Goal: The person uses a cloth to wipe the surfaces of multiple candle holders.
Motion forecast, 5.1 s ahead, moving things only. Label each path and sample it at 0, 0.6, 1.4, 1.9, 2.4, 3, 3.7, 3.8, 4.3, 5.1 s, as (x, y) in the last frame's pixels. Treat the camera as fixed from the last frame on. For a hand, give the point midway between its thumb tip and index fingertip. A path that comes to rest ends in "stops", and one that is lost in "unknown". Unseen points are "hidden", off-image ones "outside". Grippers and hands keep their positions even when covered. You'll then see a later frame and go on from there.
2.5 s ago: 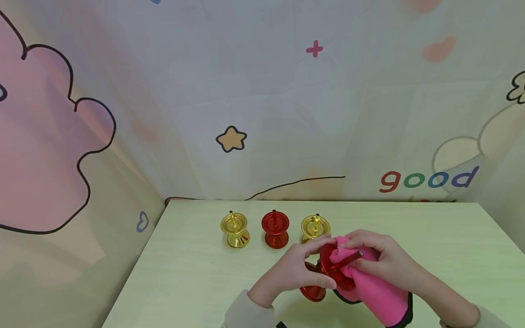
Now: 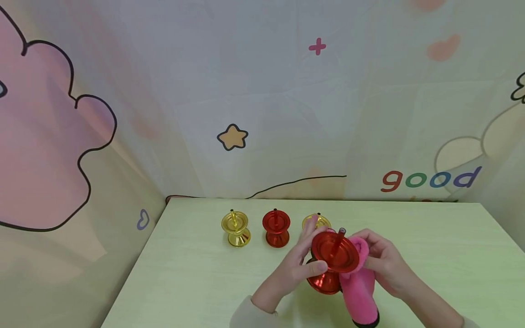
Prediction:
red metallic candle holder: (331, 261) (338, 267) (337, 258) (337, 252) (339, 263) (337, 254) (340, 262) (339, 258) (338, 256) (338, 250)
pink cloth with black trim: (358, 283) (368, 286) (367, 279) (366, 278) (374, 286) (369, 279) (374, 284) (373, 282) (371, 281) (370, 279)
right hand: (348, 243) (354, 242) (355, 238) (356, 237) (360, 242) (358, 239) (362, 242) (362, 240) stops

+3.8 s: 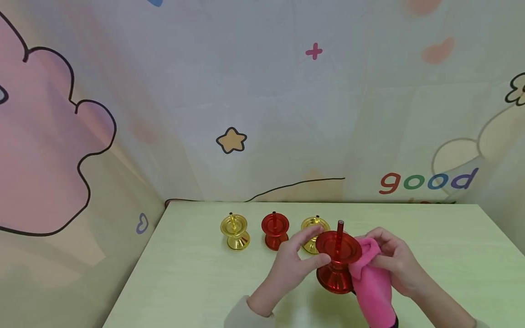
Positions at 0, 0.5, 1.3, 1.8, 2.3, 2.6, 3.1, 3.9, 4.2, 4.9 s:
red metallic candle holder: (337, 260) (337, 257) (336, 251) (350, 273) (357, 257) (353, 250) (353, 251) (358, 246) (356, 243) (356, 240)
pink cloth with black trim: (372, 283) (369, 282) (368, 281) (388, 291) (440, 274) (466, 265) (462, 266) (426, 266) stops
left hand: (326, 234) (332, 237) (329, 234) (345, 249) (351, 237) (348, 232) (350, 233) (355, 230) (354, 230) (352, 227)
right hand: (360, 242) (358, 241) (358, 239) (370, 249) unknown

